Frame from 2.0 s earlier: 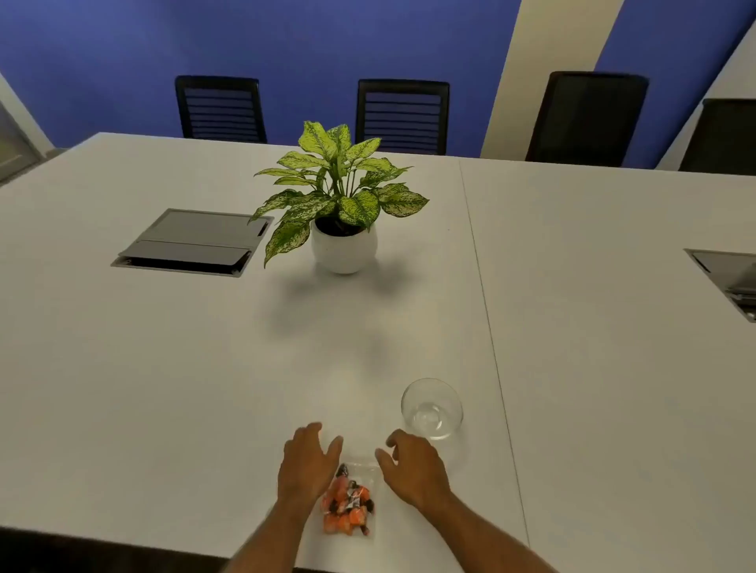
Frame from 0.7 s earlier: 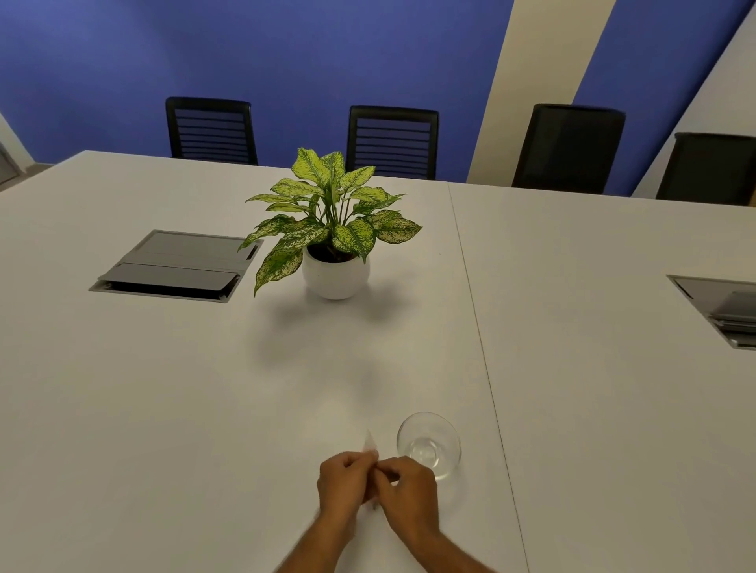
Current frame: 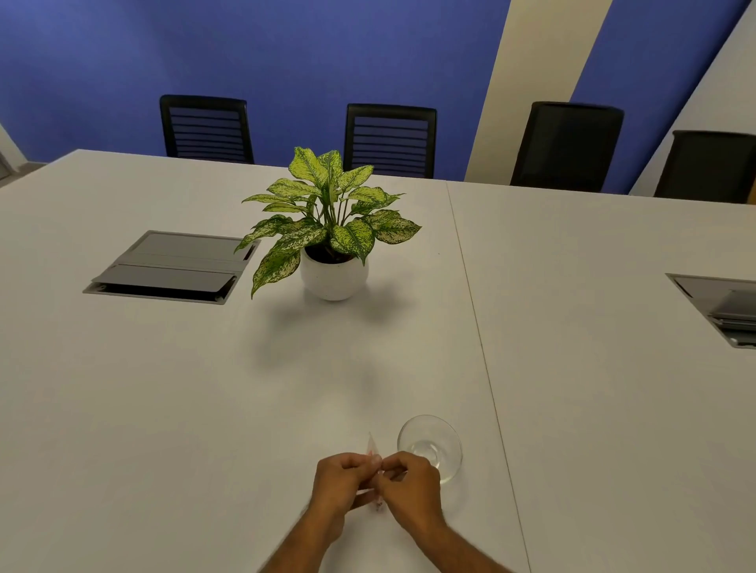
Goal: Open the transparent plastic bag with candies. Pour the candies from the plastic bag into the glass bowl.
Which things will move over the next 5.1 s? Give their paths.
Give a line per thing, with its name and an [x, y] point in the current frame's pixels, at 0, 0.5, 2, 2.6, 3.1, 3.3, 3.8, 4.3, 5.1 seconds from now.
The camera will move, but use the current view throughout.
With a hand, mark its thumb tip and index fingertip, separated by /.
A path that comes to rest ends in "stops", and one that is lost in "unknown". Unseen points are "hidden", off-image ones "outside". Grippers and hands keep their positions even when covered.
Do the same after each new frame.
transparent plastic bag: [376, 475] [373, 477] [381, 501] [386, 493] [444, 466] [452, 459] [460, 446] [457, 422] [428, 418]
orange and black candies: [378, 497] [376, 493] [381, 516] [379, 494] [443, 456] [447, 453] [460, 449] [460, 430] [422, 452]
left hand: [378, 459]/[382, 467] [370, 464]/[378, 471] [382, 476]/[373, 489] [374, 463]/[378, 466] [434, 432]/[439, 437] [438, 427]/[442, 430] [387, 446]/[380, 433] [392, 433]/[380, 432] [395, 442]/[380, 408]
right hand: [374, 476]/[375, 470] [384, 472]/[377, 473] [391, 464]/[388, 475] [410, 459]/[413, 470] [431, 426]/[401, 435] [427, 432]/[410, 428] [470, 417]/[456, 423] [479, 400]/[466, 404] [426, 407]/[427, 407]

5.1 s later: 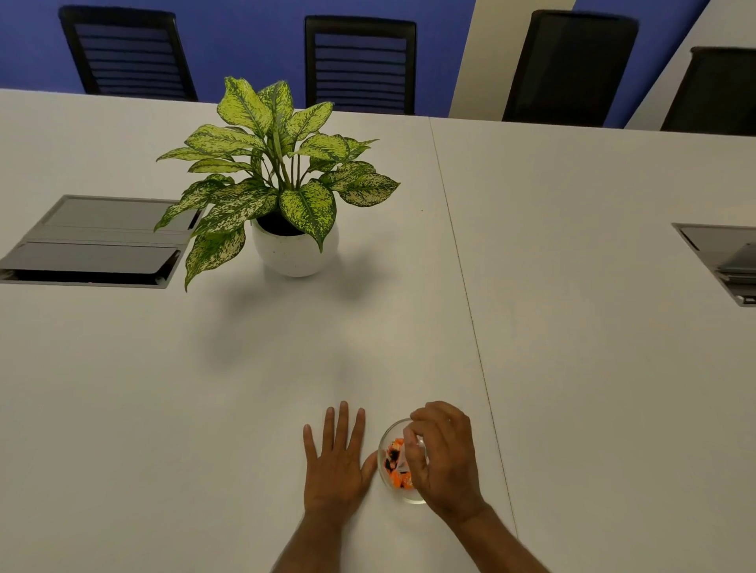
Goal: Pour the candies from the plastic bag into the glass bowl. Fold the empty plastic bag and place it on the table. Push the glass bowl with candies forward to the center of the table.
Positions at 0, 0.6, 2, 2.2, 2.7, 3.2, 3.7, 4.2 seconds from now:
transparent plastic bag: [412, 448] [447, 425] [366, 498] [331, 518] [314, 542] [312, 550] [332, 563] [332, 563]
left hand: [375, 450]/[357, 409] [356, 427]/[341, 408] [337, 441]/[346, 450] [307, 462]/[311, 473] [300, 490]/[291, 508] [299, 483]/[283, 492] [349, 440]/[343, 441] [379, 441]/[385, 429]
right hand: [409, 428]/[411, 424] [478, 389]/[464, 391] [387, 509]/[380, 453] [350, 531]/[347, 461] [342, 546]/[339, 492] [325, 532]/[333, 471] [401, 431]/[402, 422] [449, 446]/[435, 440]

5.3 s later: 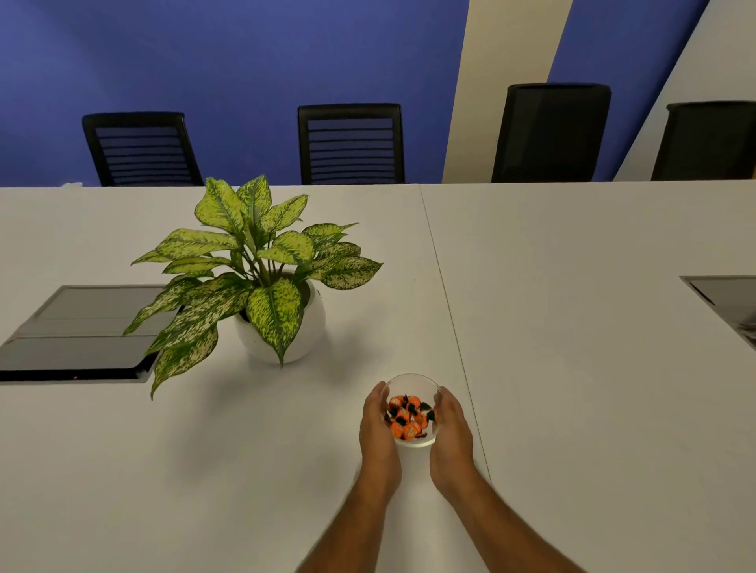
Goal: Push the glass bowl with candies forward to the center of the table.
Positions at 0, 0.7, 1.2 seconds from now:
orange and black candies: [409, 418] [406, 333] [404, 330]
clear glass bowl: [411, 410] [408, 314] [406, 312]
left hand: [384, 392]/[393, 388] [384, 324]/[392, 326] [385, 320]/[395, 324]
right hand: [440, 397]/[435, 386] [430, 325]/[426, 324] [428, 325]/[427, 325]

